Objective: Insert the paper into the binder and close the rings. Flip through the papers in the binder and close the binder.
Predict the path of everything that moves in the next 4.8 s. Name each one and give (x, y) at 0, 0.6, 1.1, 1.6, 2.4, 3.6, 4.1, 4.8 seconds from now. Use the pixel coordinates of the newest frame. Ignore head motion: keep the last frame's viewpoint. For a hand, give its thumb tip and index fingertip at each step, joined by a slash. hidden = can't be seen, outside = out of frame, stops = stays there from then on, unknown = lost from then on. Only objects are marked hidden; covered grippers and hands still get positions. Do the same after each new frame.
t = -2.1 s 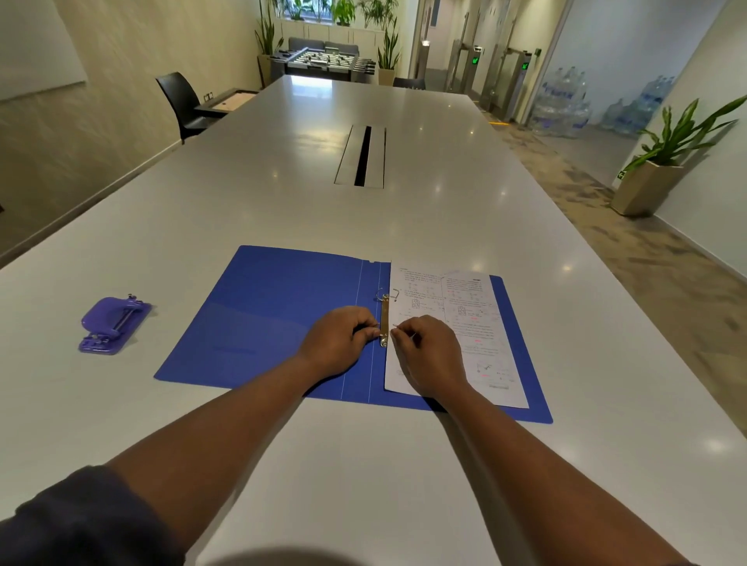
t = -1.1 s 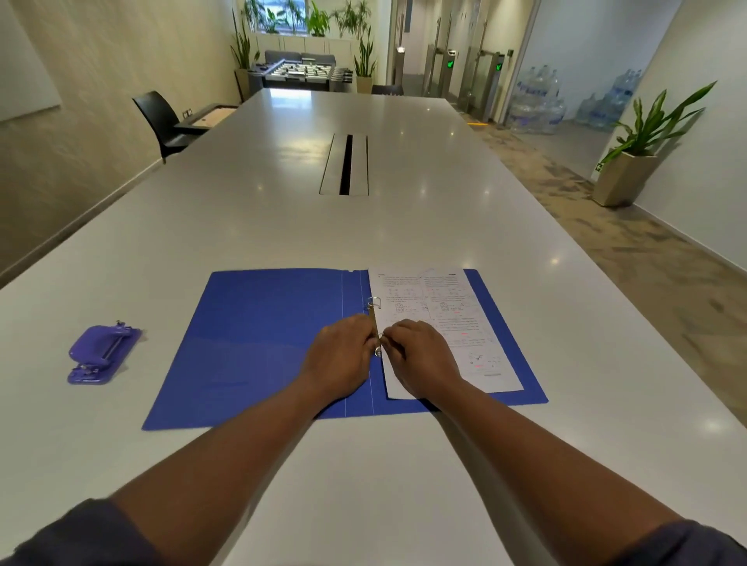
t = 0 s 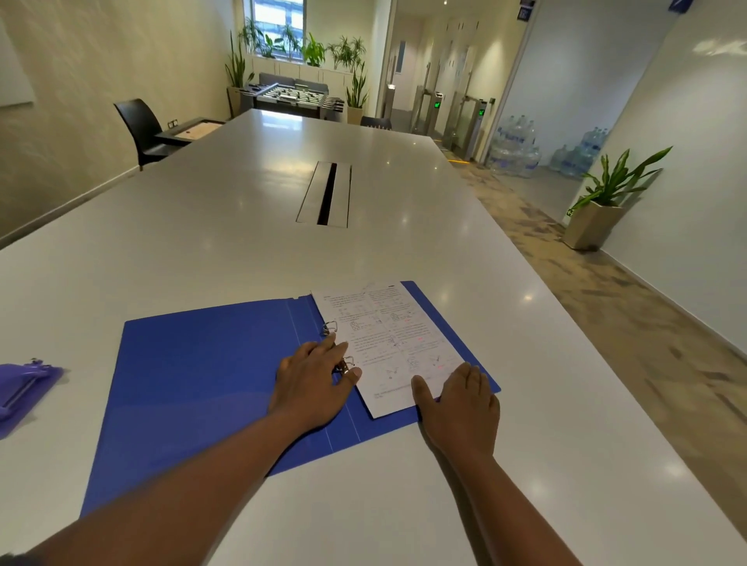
blue ring binder: (298, 376) (297, 372) (295, 372) (294, 379) (278, 391) stops
stack of printed white papers: (388, 344) (387, 346) (387, 345) (401, 353) (345, 353) (347, 357) (345, 356) (351, 351)
left hand: (356, 366)/(344, 341) (360, 372)/(341, 336) (359, 373)/(341, 337) (356, 384)/(339, 340) (270, 310)/(274, 312) (251, 320)/(252, 312) (249, 319)/(234, 298) (257, 318)/(240, 294)
right hand: (422, 376)/(472, 362) (424, 380)/(470, 366) (422, 380)/(470, 365) (439, 365)/(486, 349) (322, 389)/(322, 398) (435, 400)/(467, 373) (434, 400)/(474, 389) (466, 370)/(472, 376)

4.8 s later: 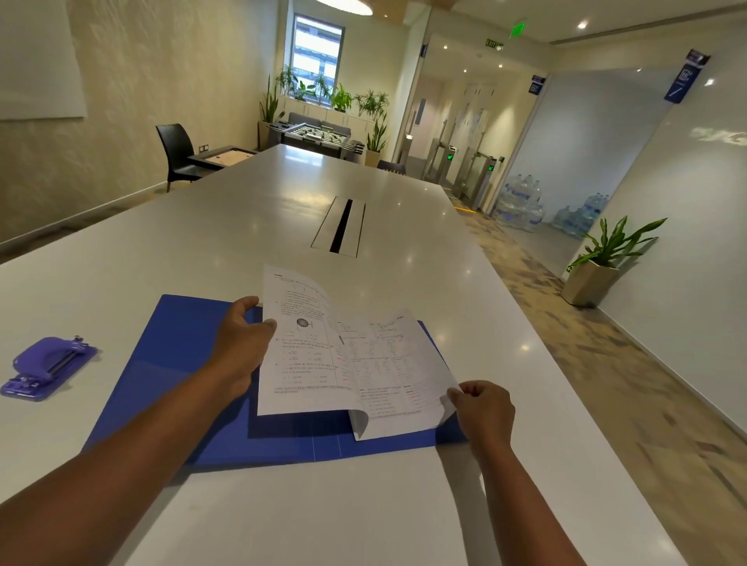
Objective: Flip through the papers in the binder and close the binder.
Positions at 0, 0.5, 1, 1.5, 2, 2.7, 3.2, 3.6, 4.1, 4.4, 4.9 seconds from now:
stack of printed white papers: (350, 362) (348, 361) (343, 358) (343, 357) (346, 358) (341, 355) (345, 360) (351, 363) (352, 361) (340, 352) (336, 349)
left hand: (273, 322)/(261, 300) (272, 320)/(287, 309) (312, 315)/(309, 330) (302, 329)/(297, 334) (280, 311)/(279, 333) (294, 314)/(275, 298) (295, 310)/(298, 323) (292, 302)/(299, 313) (288, 306)/(296, 312) (300, 310)/(292, 302) (306, 320)/(292, 336)
right hand: (451, 391)/(456, 397) (439, 350)/(431, 368) (350, 365)/(348, 362) (388, 353)/(395, 365) (448, 355)/(446, 367) (354, 350)/(354, 352) (410, 371)/(421, 362) (423, 421)/(456, 417) (448, 366)/(439, 374) (387, 357)/(388, 368) (396, 342)/(398, 365)

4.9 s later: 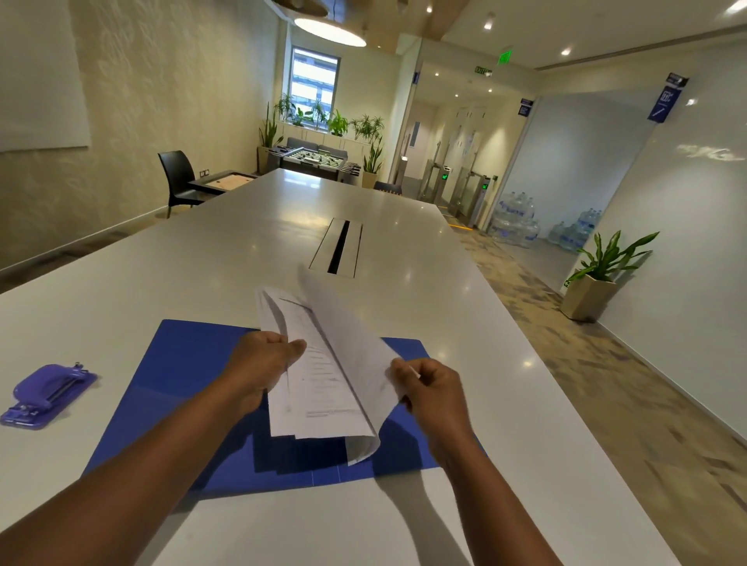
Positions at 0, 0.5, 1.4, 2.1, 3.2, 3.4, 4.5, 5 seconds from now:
blue ring binder: (282, 405) (282, 405) (282, 405) (282, 405) (282, 405) (282, 405) (285, 404) (272, 393)
stack of printed white papers: (334, 371) (362, 386) (422, 379) (429, 373) (409, 376) (398, 381) (395, 394) (377, 415)
left hand: (304, 343)/(291, 359) (288, 323)/(262, 347) (359, 320)/(368, 326) (363, 350)/(355, 343) (354, 343)/(340, 345) (346, 336)/(324, 325) (360, 427)/(347, 390) (325, 412)/(323, 387)
right hand: (393, 363)/(396, 386) (462, 383)/(452, 395) (446, 383)/(443, 387) (364, 407)/(385, 371) (398, 383)/(407, 384) (427, 391)/(427, 411) (437, 415)/(449, 427) (412, 436)/(432, 444)

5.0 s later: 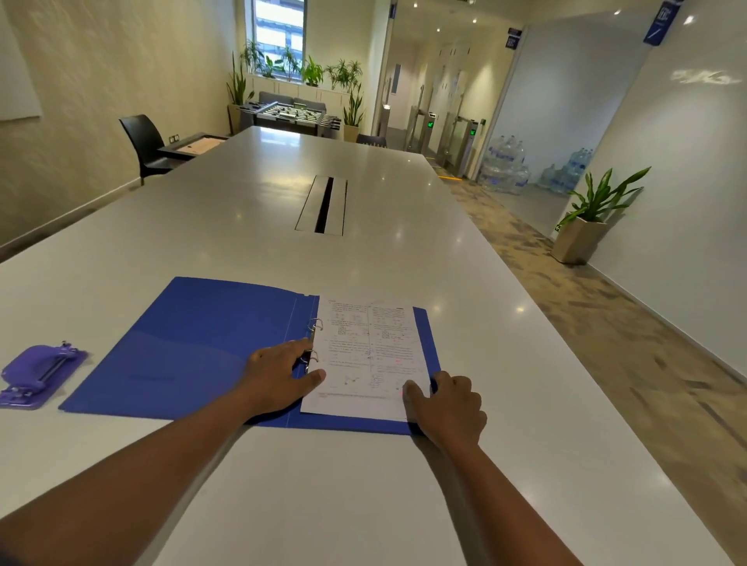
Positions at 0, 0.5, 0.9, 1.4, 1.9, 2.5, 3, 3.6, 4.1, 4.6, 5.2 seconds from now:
blue ring binder: (268, 354) (271, 357) (270, 356) (273, 358) (289, 351) (371, 338) (371, 358) (363, 357) (351, 354) (338, 342) (336, 314)
stack of printed white papers: (366, 355) (369, 384) (348, 426) (348, 426) (348, 426) (348, 426) hidden hidden hidden hidden hidden
left hand: (324, 367)/(320, 345) (324, 377)/(318, 348) (266, 339)/(242, 322) (155, 331)/(117, 330) (169, 248)/(169, 246) (351, 341)/(358, 323) (355, 395)/(342, 351) (330, 343)/(317, 347) (317, 343)/(308, 337) (300, 326)/(275, 313) (308, 324)/(293, 299)
right hand: (412, 382)/(431, 388) (414, 389)/(430, 390) (411, 387)/(430, 380) (405, 391)/(422, 390) (406, 390)/(422, 392) (453, 362)/(435, 382) (413, 381)/(433, 373) (394, 379)/(416, 381) (402, 368)/(440, 356) (390, 362)/(398, 354) (383, 334)/(386, 345)

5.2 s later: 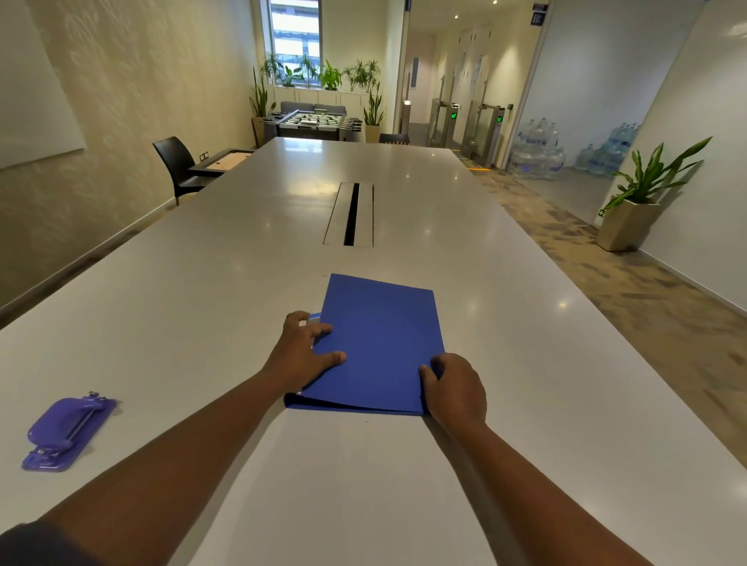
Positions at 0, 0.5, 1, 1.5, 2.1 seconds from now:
blue ring binder: (373, 343) (370, 327) (371, 321) stops
left hand: (343, 357)/(326, 328) (349, 343)/(335, 317) (340, 372)/(326, 323) (349, 380)/(323, 328) (350, 386)/(324, 327)
right hand: (428, 364)/(433, 377) (395, 382)/(415, 352) (393, 377)/(413, 347) (401, 377)/(417, 347) (394, 379)/(418, 338)

